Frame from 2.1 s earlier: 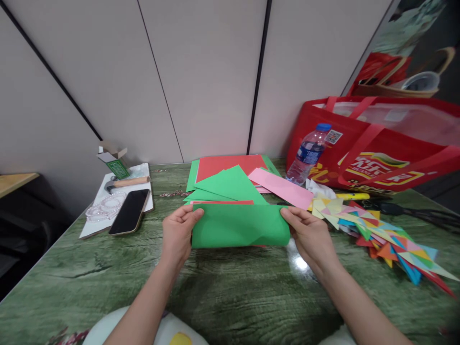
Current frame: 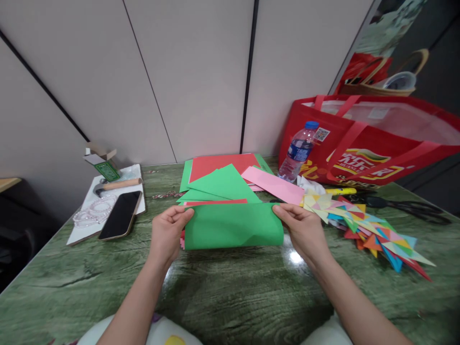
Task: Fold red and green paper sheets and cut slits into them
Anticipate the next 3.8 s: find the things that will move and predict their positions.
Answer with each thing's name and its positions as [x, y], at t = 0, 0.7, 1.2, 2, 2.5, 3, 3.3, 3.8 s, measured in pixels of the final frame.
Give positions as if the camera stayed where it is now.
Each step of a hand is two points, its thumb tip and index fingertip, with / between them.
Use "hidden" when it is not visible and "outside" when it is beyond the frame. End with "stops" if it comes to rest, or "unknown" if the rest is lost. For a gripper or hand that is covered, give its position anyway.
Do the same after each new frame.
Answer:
green paper sheet: [234, 226] [233, 226] [232, 227] [226, 239] [224, 240] stops
left hand: [196, 212]/[190, 211] [197, 212]/[189, 211] [199, 213]/[191, 212] [196, 224]/[191, 227] [191, 228]/[195, 225] [201, 227]/[207, 227] [214, 233]/[223, 222] [217, 233]/[221, 223]
right hand: [274, 209]/[275, 207] [274, 209]/[276, 207] [272, 210]/[272, 209] [251, 218]/[254, 222] [252, 222]/[252, 220] [251, 221]/[242, 223] [241, 224]/[239, 220] [230, 231]/[230, 234]

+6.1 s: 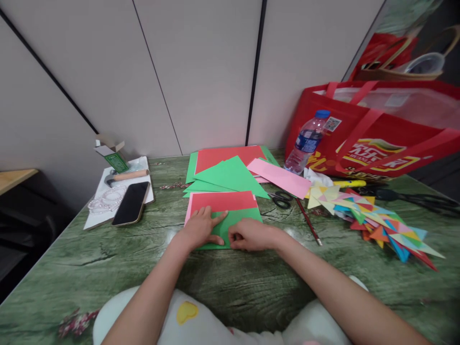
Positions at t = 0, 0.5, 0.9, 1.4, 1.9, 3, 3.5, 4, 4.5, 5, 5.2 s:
green paper sheet: [226, 229] [226, 230] [227, 229] [229, 229] [230, 227] [219, 215] [223, 217] [240, 250] stops
green paper sheet: [231, 174] [231, 174] [231, 174] [231, 174] [231, 174] [231, 174] [233, 174] [240, 165] [213, 196] [223, 204] [223, 204]
left hand: [224, 243]/[228, 214] [225, 251]/[227, 213] [198, 255]/[215, 214] [191, 257]/[205, 210] [202, 238]/[202, 214] [189, 198]/[184, 191] [206, 202]/[206, 198] [178, 186]/[201, 184] [184, 192]/[189, 189] [202, 205]/[204, 196] [202, 204]/[204, 197]
right hand: [235, 246]/[234, 249] [236, 250]/[239, 258] [265, 252]/[269, 257] [270, 246]/[279, 250] [259, 224]/[267, 222] [268, 200]/[263, 198] [264, 198]/[261, 193] [272, 193]/[262, 186] [260, 205]/[254, 202] [253, 207]/[246, 204] [254, 206]/[247, 203]

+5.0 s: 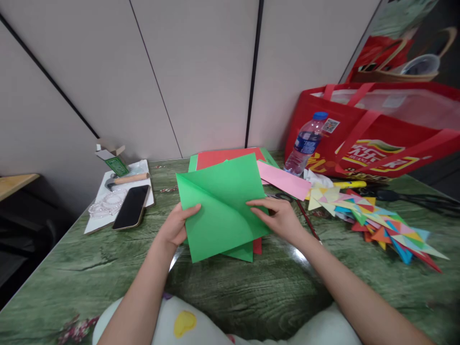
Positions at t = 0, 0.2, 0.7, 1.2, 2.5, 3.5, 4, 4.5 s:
green paper sheet: [224, 207] [224, 207] [225, 208] [226, 211] [233, 188] [229, 202] [234, 208] [236, 211]
left hand: [203, 208]/[204, 199] [202, 207]/[204, 200] [203, 209]/[204, 200] [203, 212]/[204, 201] [206, 202]/[206, 203] [205, 207]/[200, 187] [208, 205]/[203, 192] [209, 205]/[201, 195]
right hand: [253, 210]/[246, 206] [254, 209]/[247, 205] [255, 209]/[248, 205] [260, 205]/[252, 200] [263, 200]/[259, 199] [265, 200]/[272, 179] [267, 196]/[274, 182] [267, 196]/[271, 184]

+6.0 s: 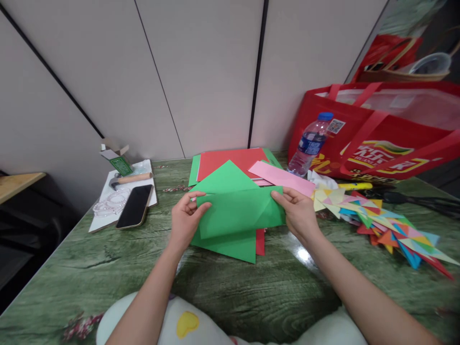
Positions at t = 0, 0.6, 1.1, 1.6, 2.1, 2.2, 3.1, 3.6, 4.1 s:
green paper sheet: [240, 211] [240, 210] [240, 210] [240, 210] [240, 211] [241, 211] [232, 225] [229, 236] [230, 238]
left hand: [211, 205]/[205, 196] [210, 203]/[206, 196] [209, 203]/[205, 197] [209, 203]/[204, 196] [208, 203]/[204, 197] [208, 203]/[203, 197] [205, 210]/[199, 212] [199, 225]/[199, 222] [202, 227]/[214, 228]
right hand: [273, 194]/[274, 190] [273, 193]/[274, 190] [273, 194]/[275, 190] [273, 193]/[275, 191] [273, 194]/[275, 191] [272, 194]/[275, 191] [260, 209]/[262, 207] [256, 222]/[255, 218] [256, 222]/[247, 223]

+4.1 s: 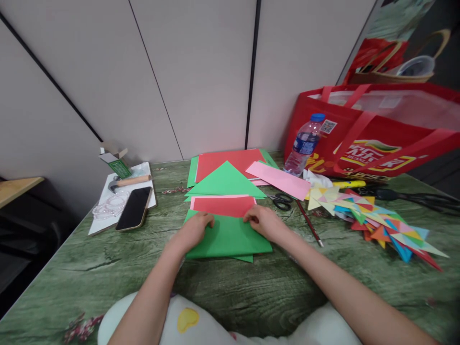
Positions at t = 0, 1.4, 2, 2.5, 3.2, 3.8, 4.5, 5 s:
green paper sheet: [226, 181] [226, 181] [226, 181] [226, 181] [225, 163] [212, 212] [217, 205] [229, 206]
left hand: [201, 227]/[213, 228] [229, 263]/[228, 223] [198, 271]/[216, 217] [190, 265]/[207, 215] [198, 195]/[206, 195] [167, 192]/[203, 192] [179, 192]/[203, 188] [206, 214]/[207, 204]
right hand: [254, 222]/[245, 223] [243, 255]/[244, 260] [272, 260]/[275, 267] [274, 213]/[271, 216] [274, 179]/[267, 177] [248, 226]/[241, 207] [258, 206]/[247, 202] [263, 211]/[256, 206]

